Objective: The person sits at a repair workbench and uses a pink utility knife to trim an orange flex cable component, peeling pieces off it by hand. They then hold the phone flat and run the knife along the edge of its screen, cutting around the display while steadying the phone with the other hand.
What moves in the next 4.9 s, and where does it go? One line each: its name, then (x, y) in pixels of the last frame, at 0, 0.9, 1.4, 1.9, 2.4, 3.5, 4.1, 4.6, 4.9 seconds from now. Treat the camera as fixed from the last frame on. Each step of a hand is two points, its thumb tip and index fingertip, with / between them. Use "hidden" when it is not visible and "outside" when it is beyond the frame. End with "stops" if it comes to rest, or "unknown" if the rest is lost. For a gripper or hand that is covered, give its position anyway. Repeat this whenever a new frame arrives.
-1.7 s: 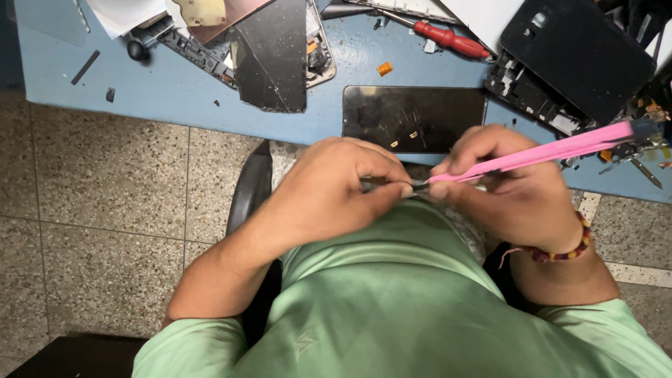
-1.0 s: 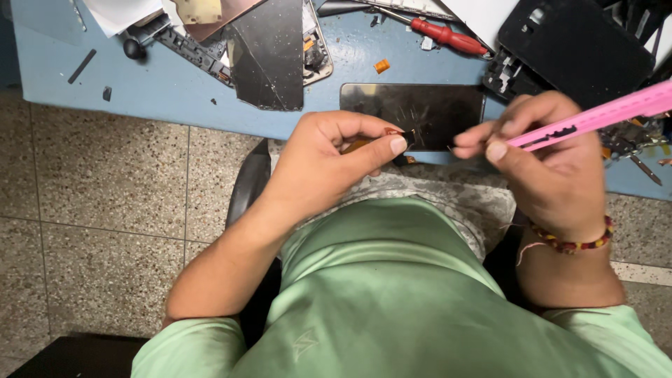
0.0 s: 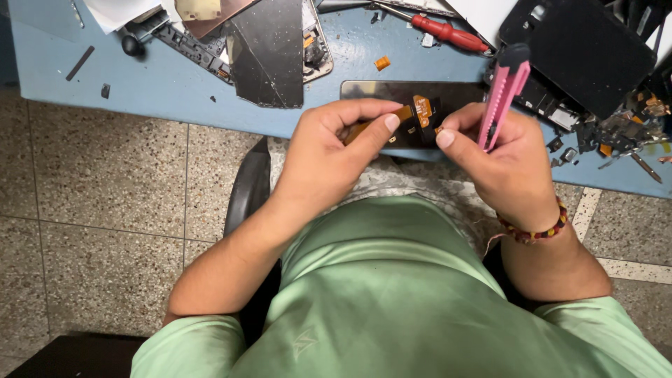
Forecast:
pink utility knife: (502, 100) (505, 139) (460, 235) (491, 239) (568, 187) (527, 248) (527, 256) (529, 225) (532, 233)
long orange and black flex cable: (373, 123) (418, 141) (432, 134) (438, 138) (441, 139) (436, 160) (441, 167) (440, 170) (442, 172)
orange and black flex connector piece: (426, 113) (437, 89) stops
left hand: (393, 123)/(401, 112) (412, 151)/(420, 125) (418, 145)/(420, 121) (423, 157)/(431, 139) (427, 159)/(439, 137) (427, 175)/(432, 154) (424, 175)/(427, 162) (429, 179)/(432, 164) (430, 184)/(431, 168)
right hand: (443, 137)/(445, 135) (438, 151)/(447, 142) (430, 161)/(444, 155) (451, 158)/(466, 152) (459, 150)/(482, 135) (445, 167)/(487, 162) (441, 172)/(481, 162) (438, 165)/(455, 154) (441, 167)/(459, 160)

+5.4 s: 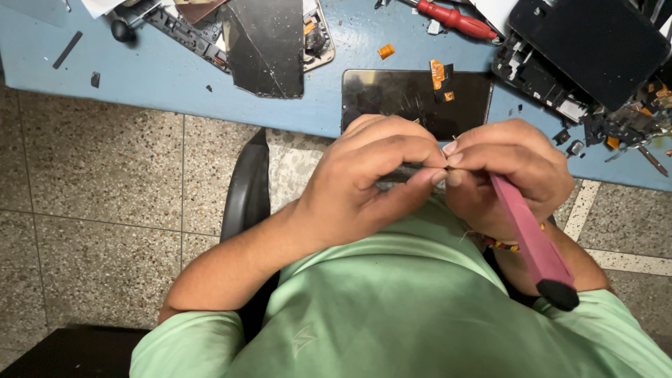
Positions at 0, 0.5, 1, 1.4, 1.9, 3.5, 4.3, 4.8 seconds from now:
pink utility knife: (528, 233) (486, 230) (453, 213) (461, 214) (476, 200) (465, 143) hidden hidden
long orange and black flex cable: (443, 168) (404, 179) (394, 189) (395, 186) (393, 178) (406, 134) (411, 151) (397, 151)
left hand: (435, 181)/(436, 160) (428, 179)/(424, 165) (417, 181)/(410, 177) (415, 190)/(410, 179) (419, 186)/(415, 173) (402, 136)/(417, 89) (422, 160)/(438, 135) (404, 159)/(420, 137)
right hand: (443, 161)/(457, 157) (429, 169)/(445, 161) (424, 177)/(432, 169) (429, 176)/(432, 171) (429, 170)/(438, 161) (451, 166)/(452, 140) unknown

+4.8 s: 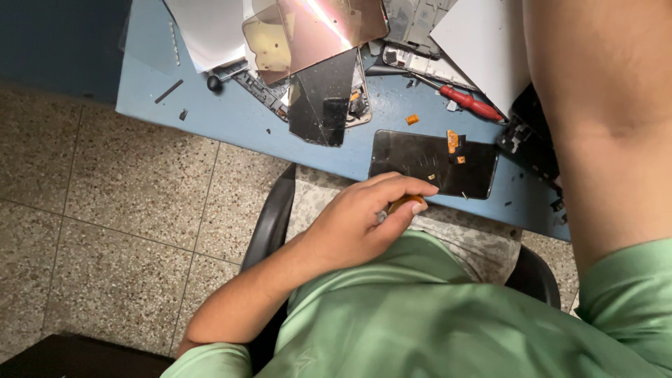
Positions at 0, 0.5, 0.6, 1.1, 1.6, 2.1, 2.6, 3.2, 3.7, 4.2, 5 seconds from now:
pink utility knife: hidden (395, 58) (398, 138) (420, 194) (433, 190) (475, 179) (513, 168) (507, 194) (507, 204) (511, 190) (517, 184)
long orange and black flex cable: (410, 201) (414, 184) (411, 176) (421, 180) (420, 200) (433, 187) (446, 187) (448, 195) (446, 200) (419, 201) (408, 205)
left hand: (415, 209)/(431, 191) (413, 195)/(423, 146) (412, 186)/(416, 133) (415, 189)/(413, 129) (412, 202)/(419, 125) (421, 197)/(425, 127) (438, 202)/(440, 178) (435, 200)/(442, 184) (429, 201)/(435, 195) (429, 202)/(430, 192) (429, 205)/(429, 195)

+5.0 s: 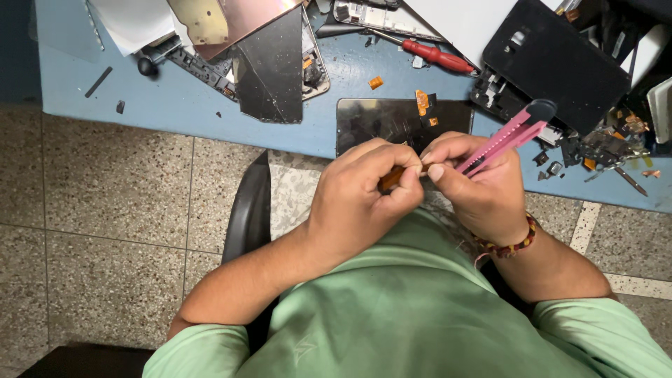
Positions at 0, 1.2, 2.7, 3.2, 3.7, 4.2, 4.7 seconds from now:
pink utility knife: (504, 141) (505, 126) (572, 103) (566, 101) (544, 104) (526, 114) (511, 127)
long orange and black flex cable: (395, 176) (392, 172) (419, 162) (419, 178) (420, 186) (400, 194) (392, 191)
left hand: (415, 173)/(413, 163) (413, 167)/(411, 159) (412, 173)/(418, 138) (416, 186)/(428, 147) (419, 193)/(439, 172) (426, 206)/(436, 199) (420, 205)/(419, 204)
right hand: (432, 168)/(430, 164) (430, 163)/(428, 156) (535, 110)/(523, 108) (508, 126)/(501, 116) (483, 139)/(475, 130) (457, 160)/(458, 141) (449, 172)/(451, 153)

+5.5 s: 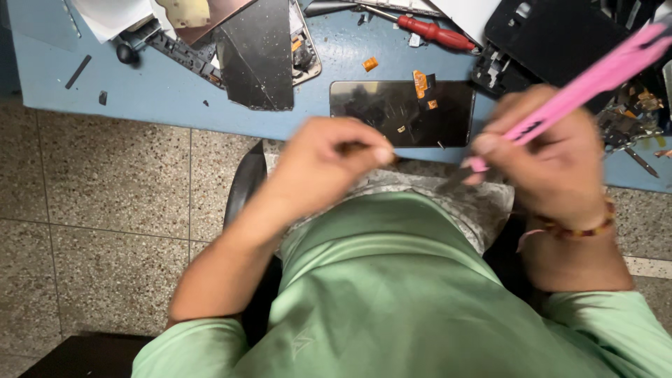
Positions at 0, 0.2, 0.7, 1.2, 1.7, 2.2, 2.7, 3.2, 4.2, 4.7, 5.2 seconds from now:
pink utility knife: (567, 100) (607, 108) (504, 97) (525, 70) (533, 87) (511, 208) (476, 256) (456, 254) (471, 214) (504, 170) (467, 145)
long orange and black flex cable: (362, 150) (356, 147) (408, 126) (414, 129) (420, 135) (415, 157) (422, 160) (415, 155) (416, 146) (423, 153) (410, 129)
left hand: (392, 155)/(396, 153) (372, 149)/(378, 143) (405, 136)/(408, 121) (405, 134)/(417, 120) (411, 141)/(419, 125) (418, 164)/(424, 151) (403, 160)/(410, 139) (401, 152)/(407, 115) (400, 137)/(412, 114) (415, 156)/(426, 135) (396, 139)/(395, 114)
right hand: (484, 142)/(494, 137) (545, 122)/(554, 123) (455, 141)/(451, 117) (462, 107)/(463, 108) (458, 113)/(468, 101) (442, 166)/(455, 156) (440, 179)/(454, 173) (429, 183)/(437, 174) (428, 182)/(445, 147) (443, 141)/(452, 129) (436, 137)/(447, 122)

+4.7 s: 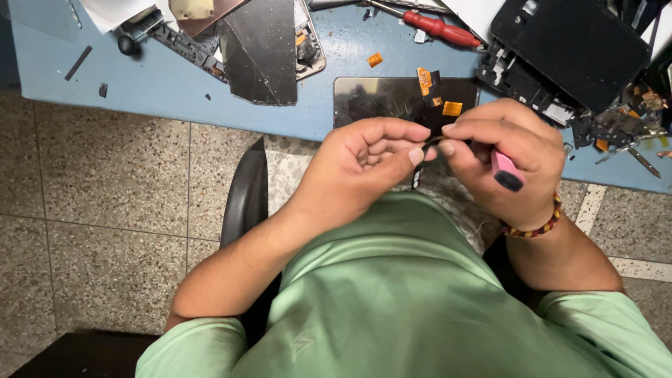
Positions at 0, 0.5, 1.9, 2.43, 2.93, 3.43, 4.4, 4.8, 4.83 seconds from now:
pink utility knife: (505, 170) (468, 145) (557, 78) (561, 195) (521, 215) (514, 210) (502, 200) (500, 198) (497, 197)
long orange and black flex cable: (424, 152) (412, 129) (374, 98) (380, 111) (377, 114) (354, 108) (343, 108) stops
black smartphone with scratched screen: (406, 107) (406, 107) (406, 107) (407, 113) (402, 117) (386, 114) (373, 115) stops
left hand: (416, 155)/(427, 134) (397, 137)/(397, 113) (363, 100)/(369, 67) (404, 170)/(415, 147) (408, 169)/(412, 143) (389, 165)/(392, 140) unknown
right hand: (444, 140)/(453, 128) (437, 137)/(448, 121) (511, 103)/(474, 106) (482, 158)/(506, 153) (479, 166)/(497, 168) (474, 156)/(492, 161) (462, 150)/(480, 149) (460, 152)/(476, 151) (460, 153)/(475, 151)

